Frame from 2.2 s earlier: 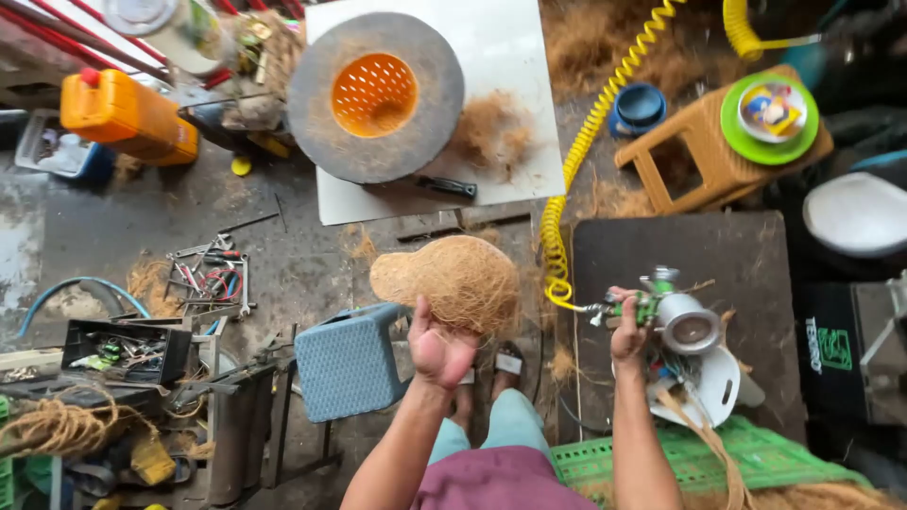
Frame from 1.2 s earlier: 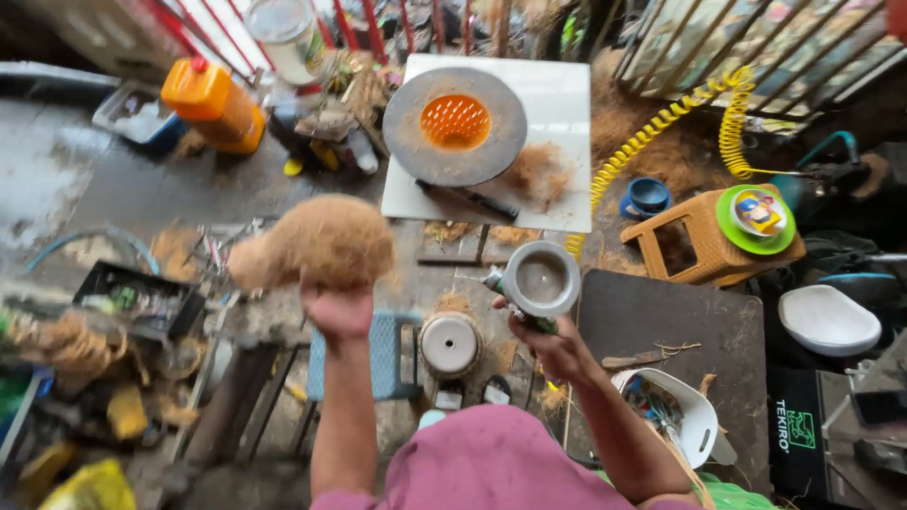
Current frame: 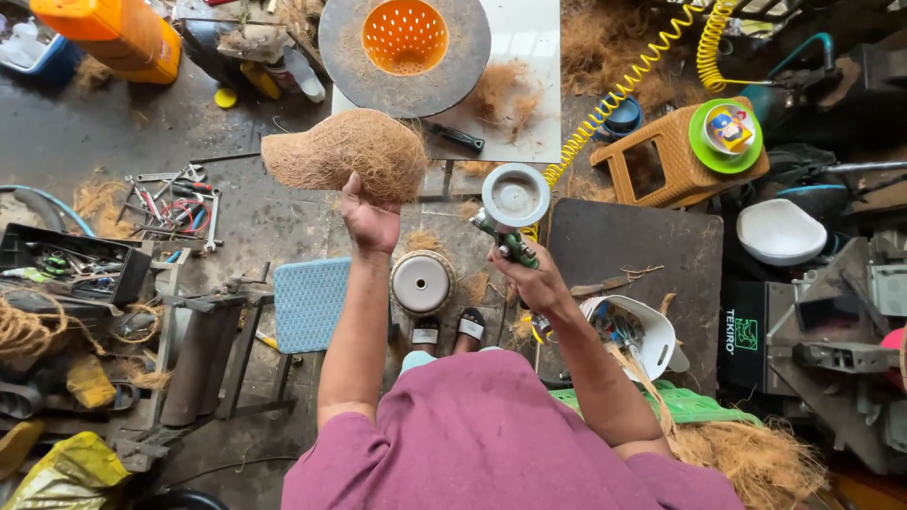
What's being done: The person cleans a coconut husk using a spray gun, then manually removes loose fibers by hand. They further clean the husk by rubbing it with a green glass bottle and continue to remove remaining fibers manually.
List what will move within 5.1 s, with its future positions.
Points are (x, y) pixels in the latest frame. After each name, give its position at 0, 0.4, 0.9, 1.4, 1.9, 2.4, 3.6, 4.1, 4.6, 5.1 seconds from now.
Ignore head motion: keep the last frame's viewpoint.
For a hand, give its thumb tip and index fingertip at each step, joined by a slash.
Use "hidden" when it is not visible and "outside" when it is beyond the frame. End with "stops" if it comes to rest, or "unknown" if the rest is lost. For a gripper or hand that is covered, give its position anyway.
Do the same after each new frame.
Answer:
coconut fiber cap: (351, 154) (360, 153) (371, 156) (368, 162) (384, 166) (392, 161) (415, 193) (418, 190) (406, 186) (395, 172)
green spray gun with metal cup: (512, 208) (499, 203) (483, 206) (493, 201) (490, 207) (490, 207) (493, 213) (508, 202) (500, 219) (508, 213)
left hand: (353, 172)/(369, 157) (368, 173)/(383, 157) (379, 181)/(393, 163) (361, 185)/(374, 165) (361, 179)/(372, 161) (372, 174)/(388, 154) (380, 157)/(408, 177) (386, 167)/(419, 169) (361, 176)/(391, 161) (353, 184)/(371, 162)
right hand: (489, 250)/(497, 262) (482, 247)/(488, 255) (474, 252)/(478, 254) (478, 246)/(484, 250) (479, 250)/(485, 255) (480, 253)/(486, 257) (495, 260)/(503, 260) (498, 249)/(506, 252) (492, 261)/(501, 265) (496, 256)/(503, 263)

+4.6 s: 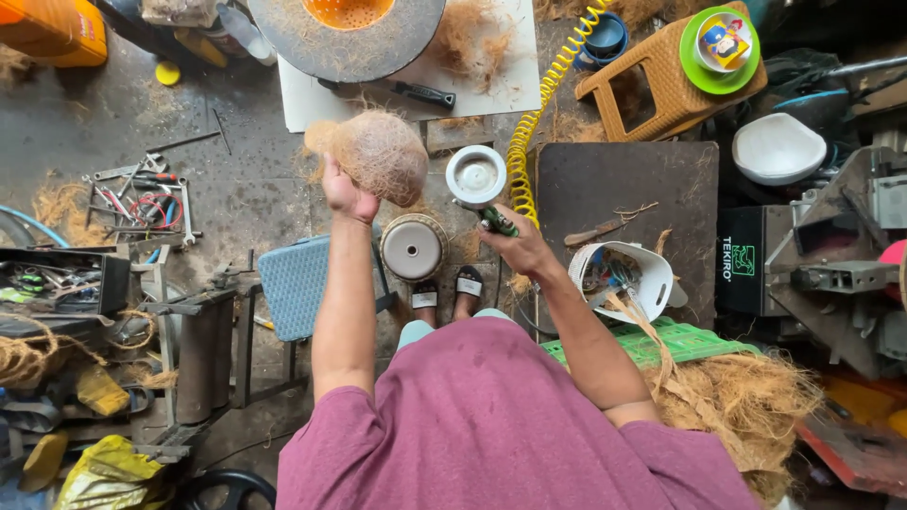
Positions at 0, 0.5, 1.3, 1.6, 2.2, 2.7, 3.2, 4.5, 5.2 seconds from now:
coconut fiber cap: (376, 156) (362, 141) (371, 143) (372, 137) (423, 151) (433, 143) (441, 157) (500, 216) (503, 226)
green spray gun with metal cup: (479, 186) (488, 177) (472, 185) (470, 181) (520, 160) (514, 178) (551, 203) (614, 286) (608, 265)
left hand: (324, 152)/(355, 130) (317, 161)/(333, 134) (375, 166)/(387, 148) (390, 166)/(404, 152) (409, 171)/(404, 196) (422, 180)/(422, 185) (411, 177)/(426, 171) (479, 225)/(493, 216) (480, 237)/(494, 227)
right hand: (476, 232)/(487, 235) (480, 225)/(489, 231) (467, 232)/(476, 234) (466, 232)/(476, 236) (505, 213)/(505, 215) (501, 231)/(503, 233) (524, 244)/(523, 249) (587, 248)/(577, 255) (577, 237)/(590, 261)

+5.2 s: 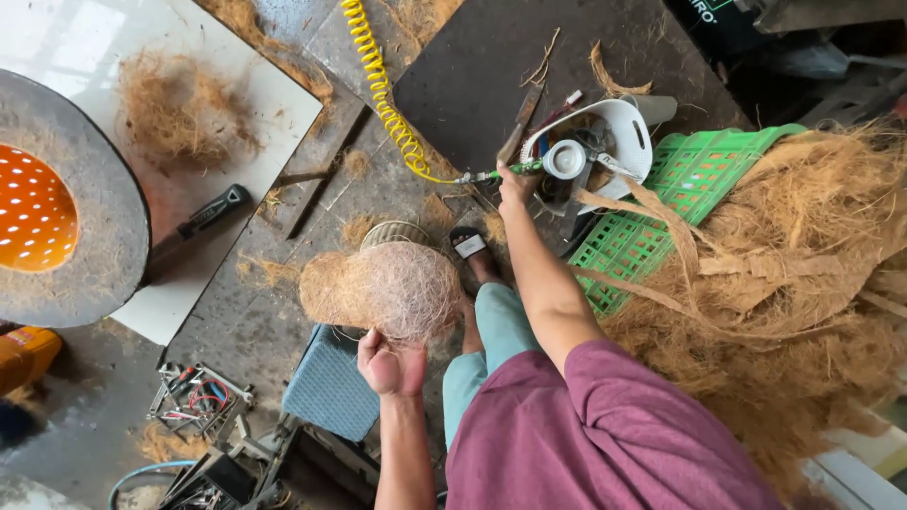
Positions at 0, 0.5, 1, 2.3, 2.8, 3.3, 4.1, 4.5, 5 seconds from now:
coconut fiber cap: (387, 289) (385, 288) (331, 351) outside outside outside outside outside outside
left hand: (372, 329)/(380, 297) (357, 329)/(369, 296) (280, 430)/(306, 374) outside outside outside outside outside outside
right hand: (500, 160)/(537, 165) (497, 217)/(499, 209) (403, 293)/(384, 292) outside outside outside outside outside outside

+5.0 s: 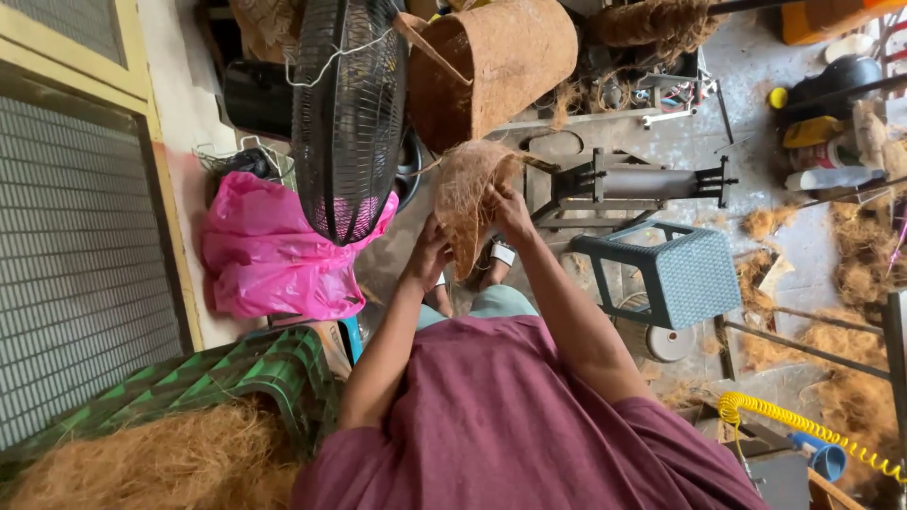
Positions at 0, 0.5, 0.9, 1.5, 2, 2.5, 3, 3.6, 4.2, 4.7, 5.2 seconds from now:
coconut fiber cap: (471, 195) (468, 198) (471, 204) (476, 207) (476, 207) (470, 208) (444, 226) (432, 220) (455, 230) (444, 229) (429, 214)
left hand: (452, 226)/(443, 205) (465, 216)/(432, 203) (456, 221)/(448, 216) (426, 216)/(449, 216) (423, 219)/(452, 219) (418, 220)/(450, 221) (392, 248)/(419, 255) (414, 245)/(407, 233) (400, 250)/(432, 238) (396, 244)/(426, 236) (436, 249)/(385, 222)
right hand: (482, 184)/(481, 196) (471, 238)/(473, 214) (470, 236)/(467, 215) (443, 221)/(440, 209) (438, 220)/(438, 211) (429, 222)/(432, 218) (412, 244)/(412, 230) (429, 243)/(433, 241) (416, 240)/(416, 224) (412, 238)/(409, 226) (450, 237)/(451, 236)

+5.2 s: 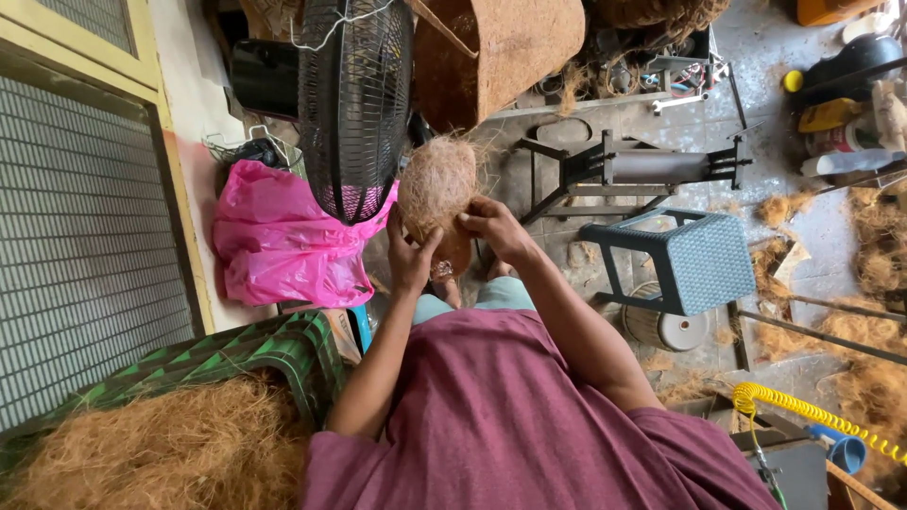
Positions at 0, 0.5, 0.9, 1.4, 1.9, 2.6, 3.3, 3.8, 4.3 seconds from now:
coconut fiber cap: (438, 195) (463, 204) (464, 210) (452, 202) (467, 205) (452, 207) (458, 204) (439, 191) (441, 186)
left hand: (445, 229)/(394, 204) (419, 230)/(432, 221) (426, 227)/(454, 224) (401, 230)/(424, 227) (432, 222)/(435, 224) (407, 222)/(423, 219) (429, 241)/(424, 222) (387, 221)/(414, 207) (448, 222)/(391, 196)
right hand: (459, 218)/(460, 217) (438, 215)/(437, 206) (422, 211)/(422, 210) (434, 213)/(430, 200) (456, 214)/(453, 209) (427, 214)/(425, 208) (412, 222)/(411, 208) (424, 207)/(421, 204) (468, 209)/(457, 198)

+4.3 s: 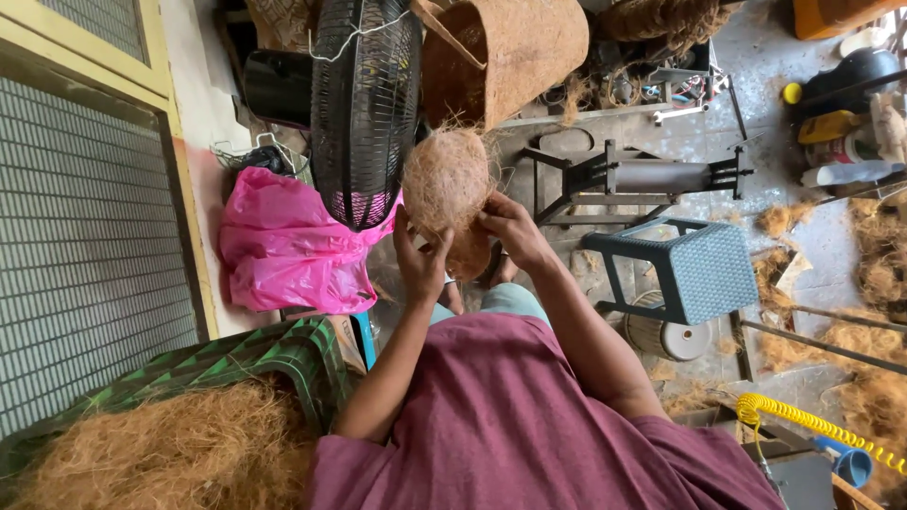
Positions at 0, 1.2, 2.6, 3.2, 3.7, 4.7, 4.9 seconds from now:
coconut fiber cap: (449, 191) (470, 222) (479, 179) (473, 193) (481, 190) (470, 195) (467, 190)
left hand: (455, 227)/(399, 201) (422, 253)/(431, 243) (423, 245)/(438, 211) (453, 228)/(440, 213) (439, 227)/(432, 209) (436, 236)/(418, 220) (432, 229)/(442, 211)
right hand: (476, 214)/(464, 203) (483, 186)/(475, 176) (509, 205)/(479, 175) (493, 220)/(466, 191) (494, 212)/(469, 187) (505, 205)/(483, 183) (507, 205)/(485, 179)

